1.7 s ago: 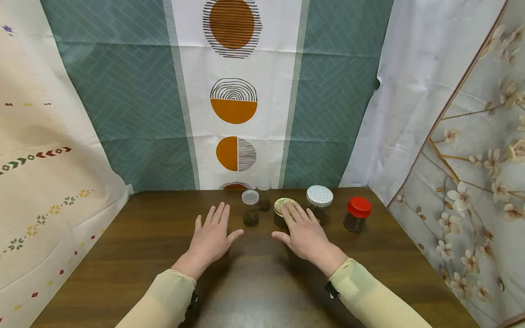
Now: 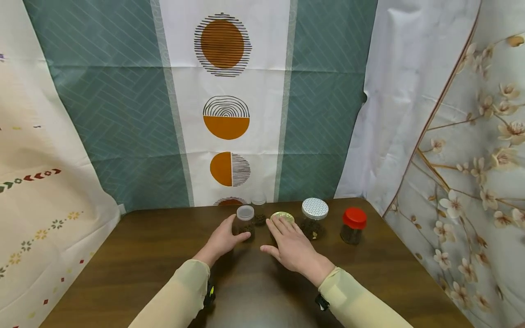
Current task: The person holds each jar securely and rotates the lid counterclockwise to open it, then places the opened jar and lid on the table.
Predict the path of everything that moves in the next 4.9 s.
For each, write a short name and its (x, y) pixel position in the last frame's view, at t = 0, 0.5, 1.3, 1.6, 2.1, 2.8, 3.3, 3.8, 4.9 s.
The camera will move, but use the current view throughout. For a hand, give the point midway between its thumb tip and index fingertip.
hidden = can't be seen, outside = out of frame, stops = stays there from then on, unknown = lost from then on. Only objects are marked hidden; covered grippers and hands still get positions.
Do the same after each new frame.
small clear spice jar: (246, 227) (245, 227) (244, 230) (243, 232) (243, 241) (245, 250) (248, 255) stops
small translucent plastic lid: (245, 212) (245, 213) (243, 215) (242, 218) (244, 226) (249, 236) (256, 244) (262, 249) (261, 245)
left hand: (239, 224) (243, 224) (243, 228) (242, 231) (242, 242) (244, 252) (246, 254) (246, 261) (246, 260)

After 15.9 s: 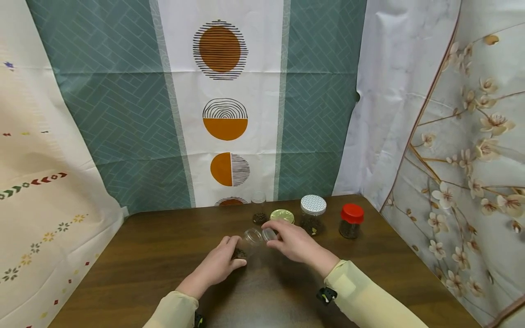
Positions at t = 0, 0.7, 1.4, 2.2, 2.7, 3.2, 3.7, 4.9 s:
small clear spice jar: (248, 245) (234, 244) (227, 243) (221, 240) (217, 238) (213, 234) (208, 226) (199, 217)
small translucent plastic lid: (269, 236) (262, 241) (251, 247) (245, 250) (246, 250) (244, 245) (236, 239) (227, 227)
left hand: (242, 252) (232, 256) (227, 250) (220, 247) (217, 246) (213, 242) (208, 236) (199, 228)
right hand: (262, 236) (255, 243) (246, 250) (240, 253) (244, 255) (245, 260) (235, 254) (225, 240)

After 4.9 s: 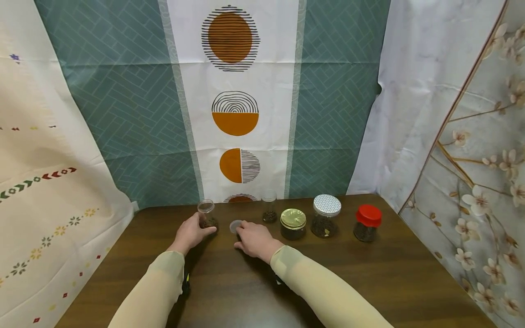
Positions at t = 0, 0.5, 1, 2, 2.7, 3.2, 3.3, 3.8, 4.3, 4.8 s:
small clear spice jar with translucent lid: (269, 209) (269, 209) (269, 209) (269, 209) (269, 209) (269, 209) (269, 209) (266, 211) (265, 214) (261, 219)
left hand: (207, 226) (206, 223) (202, 223) (200, 239) (227, 240) (239, 230) (240, 229) (241, 229) (240, 230) (237, 230)
right hand: (233, 239) (233, 237) (233, 233) (255, 218) (263, 212) (264, 208) unknown

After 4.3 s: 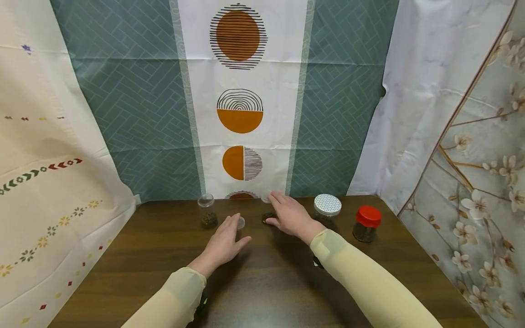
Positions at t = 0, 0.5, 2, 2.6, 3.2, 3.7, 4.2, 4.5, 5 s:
small clear spice jar with translucent lid: (267, 211) (264, 216) (262, 231) (260, 236) (265, 234) (267, 232) (264, 236) (265, 239) (264, 246)
left hand: (241, 227) (239, 226) (250, 230) (255, 235) (263, 237) (266, 241) (260, 245) (258, 249) (257, 255)
right hand: (265, 208) (263, 216) (263, 234) (263, 241) (271, 236) (276, 239) (273, 242) (271, 237) (268, 237)

